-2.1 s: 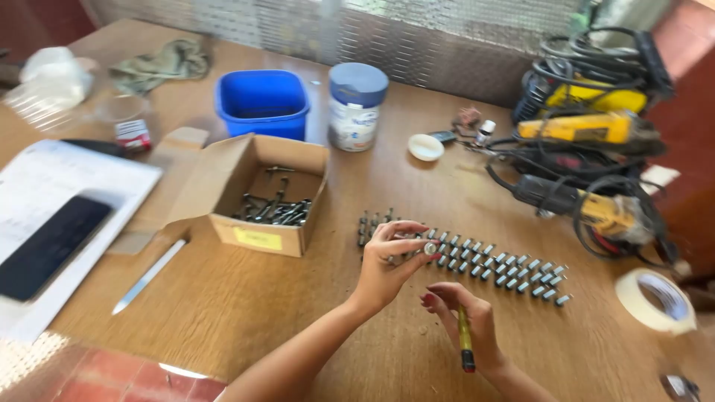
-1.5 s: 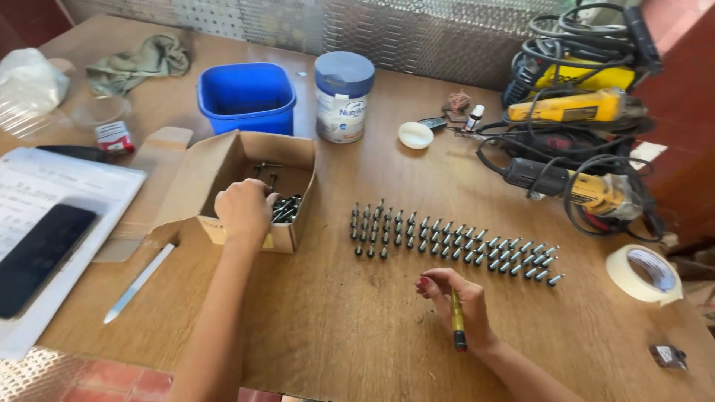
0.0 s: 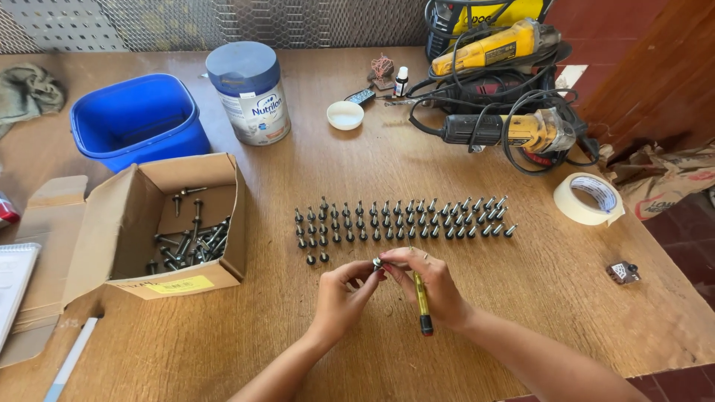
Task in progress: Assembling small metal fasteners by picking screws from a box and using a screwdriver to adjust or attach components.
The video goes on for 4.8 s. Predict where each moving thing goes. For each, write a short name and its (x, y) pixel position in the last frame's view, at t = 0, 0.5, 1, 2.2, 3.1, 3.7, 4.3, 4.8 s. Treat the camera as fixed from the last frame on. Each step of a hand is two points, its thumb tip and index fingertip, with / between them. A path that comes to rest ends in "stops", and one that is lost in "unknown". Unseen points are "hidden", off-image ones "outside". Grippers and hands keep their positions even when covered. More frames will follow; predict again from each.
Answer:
yellow-handled screwdriver: (421, 299) (439, 290) (431, 299) (447, 288) (440, 303) (437, 305) (435, 308) (432, 311)
hex-head screw with washer: (375, 266) (378, 263) (382, 272) (377, 271) (378, 276) (378, 276) (377, 279) (373, 284)
left hand: (383, 276)/(384, 268) (378, 271)/(391, 275) (386, 281)/(397, 275) (379, 273)/(388, 291) (378, 274)/(385, 296) (384, 284)/(387, 298) (382, 289)/(381, 302) (379, 290)/(361, 306)
right hand: (389, 273)/(383, 258) (405, 261)/(398, 245) (394, 270)/(382, 262) (399, 280)/(400, 274) (391, 288)/(396, 284) (390, 290)/(393, 285) (388, 291)/(390, 284) (387, 294)/(390, 290)

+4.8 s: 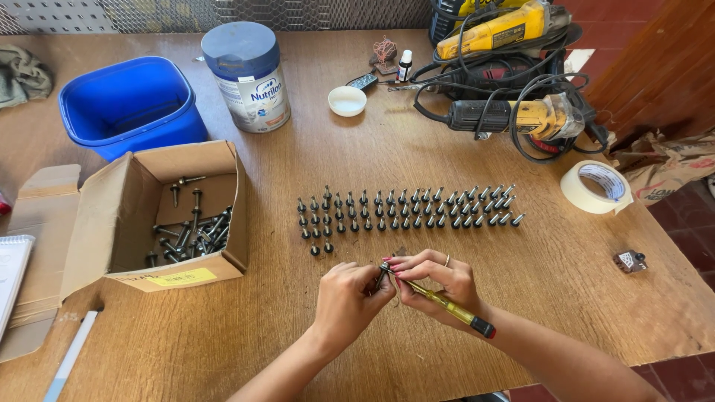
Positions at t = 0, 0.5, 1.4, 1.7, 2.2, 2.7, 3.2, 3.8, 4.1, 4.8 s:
left hand: (386, 281)/(367, 297) (391, 281)/(374, 293) (386, 281)/(369, 295) (386, 269)/(397, 281) (387, 271)/(395, 281) (388, 271)/(396, 277) (390, 274)/(393, 270) stops

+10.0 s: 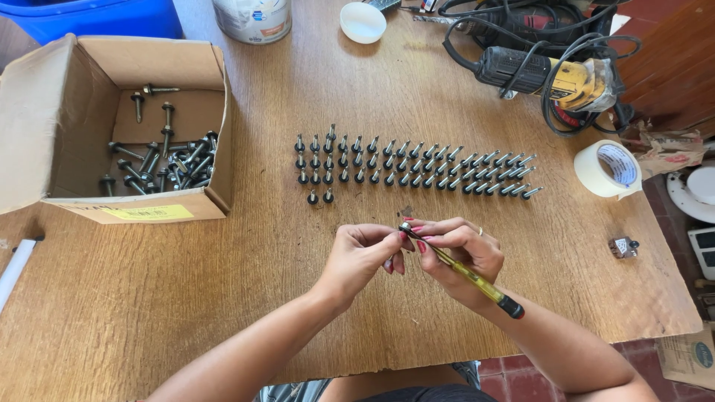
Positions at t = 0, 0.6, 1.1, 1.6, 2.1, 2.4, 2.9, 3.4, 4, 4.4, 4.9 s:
yellow-handled screwdriver: (465, 272) (465, 274) (458, 274) (460, 270) (495, 266) (491, 265) (491, 279) (487, 276) (482, 278) (476, 283) (470, 282)
hex-head screw with washer: (403, 230) (406, 232) (401, 229) (402, 227) (413, 232) (413, 231) (419, 237) (410, 239) (410, 239) (408, 238) (405, 235)
left hand: (405, 236)/(414, 238) (406, 238)/(414, 240) (406, 237)/(411, 233) (405, 237)/(412, 233) (414, 242)/(424, 237) (414, 239)/(426, 240) (422, 246)/(429, 244) (412, 236)/(422, 246) (413, 239)/(415, 253) (412, 236)/(413, 251) (411, 236)/(407, 249)
right hand: (416, 245)/(426, 247) (418, 246)/(429, 249) (413, 242)/(423, 245) (411, 242)/(422, 242) (447, 242)/(452, 233) (439, 243)/(443, 232) (433, 259)/(440, 250) (430, 250)/(437, 245) (427, 255)/(436, 249) (424, 255)/(437, 251) (419, 250)/(429, 245)

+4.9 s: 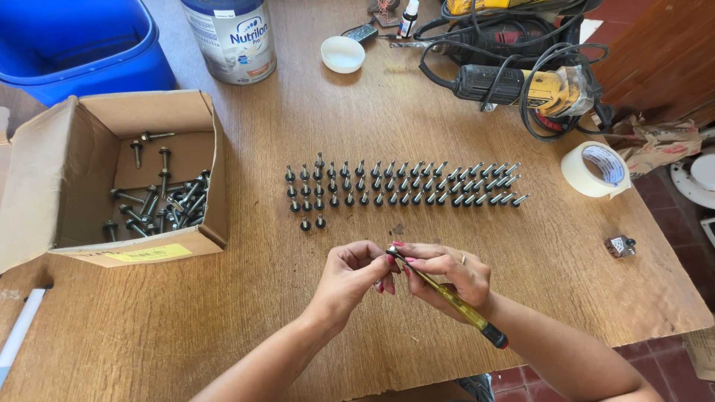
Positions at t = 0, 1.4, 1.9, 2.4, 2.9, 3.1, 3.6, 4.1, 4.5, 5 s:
yellow-handled screwdriver: (451, 298) (459, 296) (456, 298) (457, 298) (471, 297) (471, 301) (475, 300) (481, 296) (476, 285) (468, 274)
hex-head screw with washer: (390, 256) (392, 256) (392, 256) (392, 258) (402, 274) (403, 278) (405, 273) (405, 276) (399, 271) (394, 268)
left hand: (395, 257)/(393, 270) (395, 261)/(393, 273) (399, 264)/(398, 270) (399, 265)/(400, 271) (405, 272)/(415, 289) (405, 275)/(418, 295) (408, 280)/(405, 294) (407, 285)/(404, 297) (402, 283)/(398, 293) (397, 279)/(386, 291)
right hand: (401, 271)/(409, 265) (408, 275)/(415, 271) (408, 275)/(409, 271) (409, 275)/(411, 271) (419, 276)/(414, 262) (420, 282)/(412, 266) (419, 281)/(415, 269) (419, 284)/(418, 275) (416, 280)/(412, 271) (408, 275)/(406, 272)

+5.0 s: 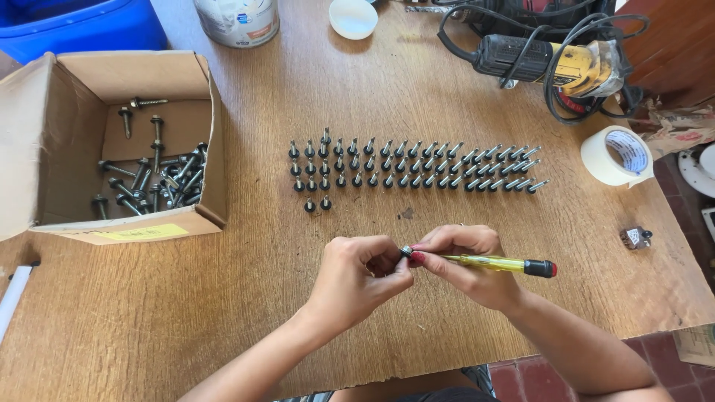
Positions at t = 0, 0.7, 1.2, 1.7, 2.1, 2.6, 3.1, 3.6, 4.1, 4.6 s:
yellow-handled screwdriver: (486, 262) (482, 246) (519, 240) (512, 278) (504, 286) (503, 288) (498, 273) (491, 262) (493, 278) (492, 274)
left hand: (408, 265)/(396, 277) (412, 269)/(403, 280) (418, 268)/(414, 276) (419, 275)/(413, 281) (420, 276)/(413, 284) (419, 274)/(412, 284) (416, 271)/(407, 281) (415, 269)/(404, 279) (418, 266)/(413, 278) (418, 266)/(411, 278)
right hand: (420, 261)/(418, 258) (420, 261)/(420, 254) (458, 236)/(452, 231) (443, 277)/(455, 269) (435, 277)/(453, 275) (434, 271)/(452, 271) (431, 263)/(443, 265) (435, 261)/(446, 257) (431, 264)/(447, 269) (431, 261)/(445, 267)

